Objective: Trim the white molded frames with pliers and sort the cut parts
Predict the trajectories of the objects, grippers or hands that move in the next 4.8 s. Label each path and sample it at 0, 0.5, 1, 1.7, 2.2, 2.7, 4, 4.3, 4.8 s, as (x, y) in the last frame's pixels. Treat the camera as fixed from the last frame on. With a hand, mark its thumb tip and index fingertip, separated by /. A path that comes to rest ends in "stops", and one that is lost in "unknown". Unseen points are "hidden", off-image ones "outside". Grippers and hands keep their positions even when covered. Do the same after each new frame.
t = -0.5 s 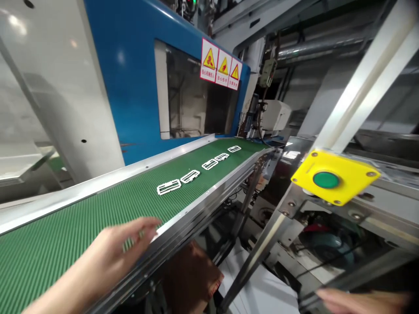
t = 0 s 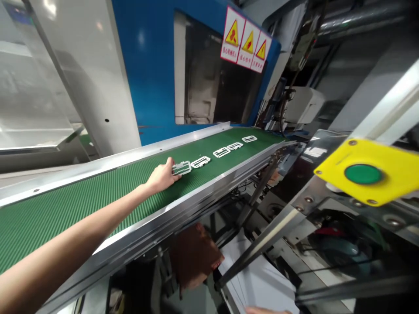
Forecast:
white molded plastic frame: (181, 167) (159, 258) outside outside outside outside outside outside outside

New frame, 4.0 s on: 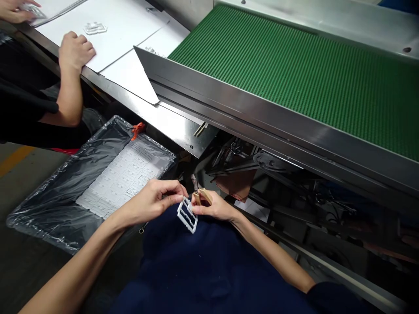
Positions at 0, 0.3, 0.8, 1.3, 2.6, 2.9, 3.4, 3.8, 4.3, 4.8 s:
wooden-handled cutting pliers: (200, 192) (210, 195) (208, 202) (209, 205) (230, 194) (223, 196) (219, 198) (219, 199) (225, 186) (228, 182)
white molded plastic frame: (188, 215) (188, 219) (188, 222) (192, 222) (195, 214) (187, 211) (189, 214) (187, 216) (185, 213) (191, 198)
left hand: (185, 196)/(187, 200) (186, 200)/(184, 206) (189, 202)/(189, 209) (193, 203)/(190, 210) (196, 200)/(202, 194) (184, 182)/(206, 194) (186, 185)/(208, 206) (187, 186)/(208, 205) (186, 182)/(208, 194) (206, 202)/(205, 188)
right hand: (194, 209)/(195, 203) (215, 202)/(210, 192) (218, 210)/(222, 202) (224, 209)/(227, 204) (226, 204)/(231, 198) (220, 209)/(224, 192) (218, 212)/(223, 192) (218, 211)/(226, 198) (221, 192)/(228, 193) (223, 190)/(228, 190)

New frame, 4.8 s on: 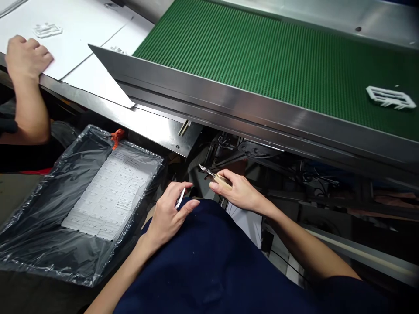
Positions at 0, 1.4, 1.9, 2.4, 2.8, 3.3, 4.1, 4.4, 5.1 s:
wooden-handled cutting pliers: (215, 176) (209, 169) (408, 55) outside (207, 175) (215, 158) (214, 159) (205, 168) (191, 190)
white molded plastic frame: (181, 198) (183, 195) (178, 196) (173, 197) (166, 199) (166, 210) (173, 211) (154, 186) (159, 197)
white molded plastic frame: (390, 98) (390, 98) (392, 83) (382, 67) (193, 187) (189, 178) (193, 180) (190, 193) (182, 217)
right hand: (211, 184)/(217, 184) (206, 179)/(212, 173) (413, 88)/(416, 72) (389, 91)/(400, 64) (225, 184)/(210, 167) (203, 171)/(206, 170) (201, 169)/(205, 169) (194, 181)/(200, 179) (182, 204)/(184, 199)

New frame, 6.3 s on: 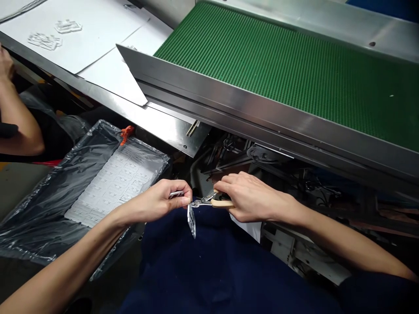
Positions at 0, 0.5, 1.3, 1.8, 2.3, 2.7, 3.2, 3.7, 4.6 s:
wooden-handled cutting pliers: (211, 201) (210, 200) (231, 187) (218, 187) (217, 190) (221, 184) (209, 180) (219, 172) (224, 171)
white molded plastic frame: (176, 194) (179, 195) (184, 202) (185, 203) (182, 208) (184, 205) (186, 191) (183, 186) (189, 182)
white molded plastic frame: (191, 220) (193, 220) (196, 210) (188, 201) (186, 206) (187, 204) (195, 180) (206, 175) (206, 176)
left hand: (192, 200)/(187, 205) (195, 200)/(189, 206) (201, 201)/(204, 193) (186, 174)/(206, 187) (185, 179)/(203, 189) (185, 176)/(205, 189) (191, 159)/(198, 165) (198, 158)/(199, 170) (185, 156)/(198, 161)
right hand: (228, 202)/(225, 200) (232, 201)/(230, 200) (234, 191)/(242, 195) (225, 192)/(222, 184) (225, 193)/(223, 189) (219, 190)/(226, 194) (200, 190)/(206, 188) (214, 173)/(207, 179) (211, 183)/(212, 181)

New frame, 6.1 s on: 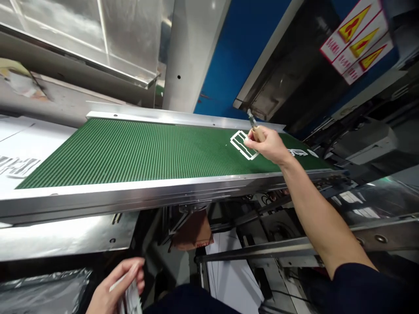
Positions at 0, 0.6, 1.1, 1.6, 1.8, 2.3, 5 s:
wooden-handled cutting pliers: (255, 127) (181, 249) (172, 254) (168, 261) (164, 273) (179, 295) (278, 262)
white molded plastic frame: (129, 295) outside (129, 292) (124, 295) (119, 300) outside (201, 278)
white molded plastic frame: (133, 297) outside (131, 287) (126, 290) (121, 294) outside (204, 281)
white molded plastic frame: (244, 145) (170, 282) (168, 289) (163, 295) (154, 309) outside (211, 285)
left hand: (144, 261)/(145, 252) (157, 273)/(155, 284) (152, 278)/(146, 289) (147, 280)/(142, 290) (144, 287)/(137, 299) (151, 302)/outside (204, 245)/(210, 251)
right hand: (246, 145)/(248, 142) (177, 273)/(181, 264) (171, 282)/(173, 271) (167, 288)/(169, 279) (160, 304)/(163, 294) (188, 305)/(184, 298) (280, 268)/(276, 262)

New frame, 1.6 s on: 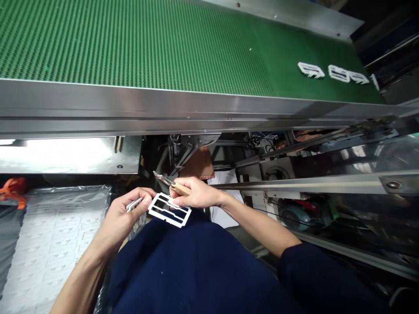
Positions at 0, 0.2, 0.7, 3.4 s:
wooden-handled cutting pliers: (174, 185) (171, 194) (187, 210) (295, 195)
white molded plastic frame: (134, 207) (129, 210) (138, 223) (208, 200)
white molded plastic frame: (134, 203) (129, 206) (138, 220) (210, 202)
white molded plastic frame: (170, 210) (164, 219) (164, 238) (213, 205)
left hand: (154, 198)/(152, 204) (152, 202)/(147, 210) (160, 213)/(157, 224) (212, 175)/(217, 181)
right hand: (174, 205)/(176, 198) (169, 215)/(172, 208) (195, 216)/(191, 212) (297, 200)/(292, 195)

